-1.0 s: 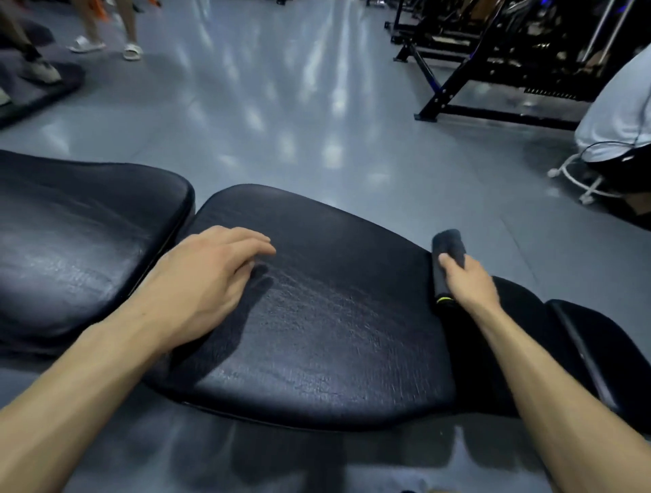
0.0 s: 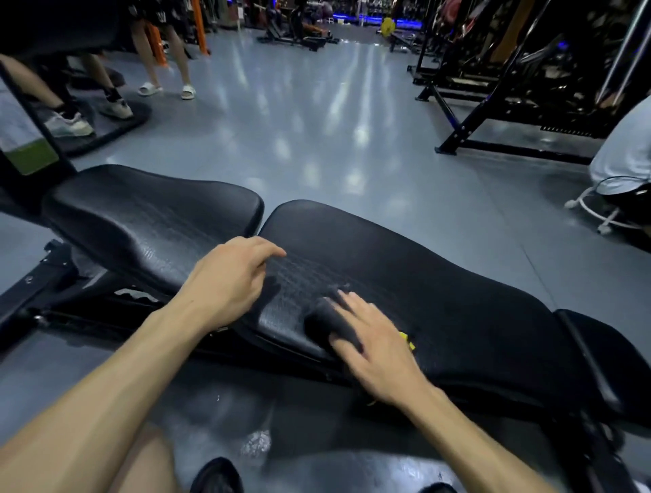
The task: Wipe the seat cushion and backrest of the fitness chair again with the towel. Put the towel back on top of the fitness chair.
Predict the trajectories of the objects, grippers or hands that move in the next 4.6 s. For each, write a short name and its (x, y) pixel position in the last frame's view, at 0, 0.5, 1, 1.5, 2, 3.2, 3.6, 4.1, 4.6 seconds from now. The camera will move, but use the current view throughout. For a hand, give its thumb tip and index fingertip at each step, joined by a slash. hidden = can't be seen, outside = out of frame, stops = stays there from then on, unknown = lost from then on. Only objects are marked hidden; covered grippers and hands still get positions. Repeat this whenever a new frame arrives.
dark gray towel with yellow trim: (344, 325) (327, 345) (244, 293) (264, 260) (262, 193) (80, 223) (110, 170) (228, 198) (313, 283)
left hand: (255, 263)/(281, 255) (216, 289)/(245, 283) (190, 239)/(219, 230) (195, 229)/(219, 222) (145, 231)/(158, 220) outside outside (65, 214)/(83, 188) (253, 236)/(263, 234)
right hand: (335, 340)/(326, 300) (300, 357)/(301, 310) (226, 308)/(216, 277) (255, 257)/(249, 231) (250, 180)/(259, 191) (47, 251)/(23, 216) (84, 156)/(107, 168) (221, 180)/(231, 199) (335, 224)/(290, 252)

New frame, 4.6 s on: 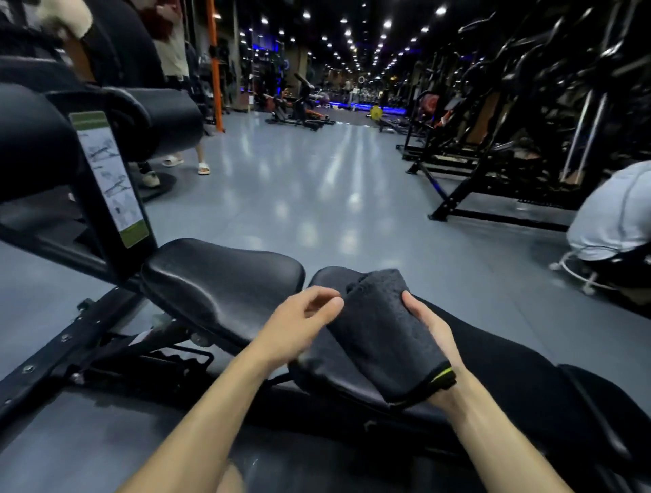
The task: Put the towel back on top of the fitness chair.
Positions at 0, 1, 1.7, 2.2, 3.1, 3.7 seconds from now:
dark gray towel with yellow trim: (390, 335) (439, 307) (290, 24) outside outside outside
left hand: (343, 301)/(344, 299) (469, 278)/(461, 276) outside outside outside outside
right hand: (402, 293)/(372, 313) (466, 289)/(446, 289) (346, 91)/(363, 95) outside outside outside

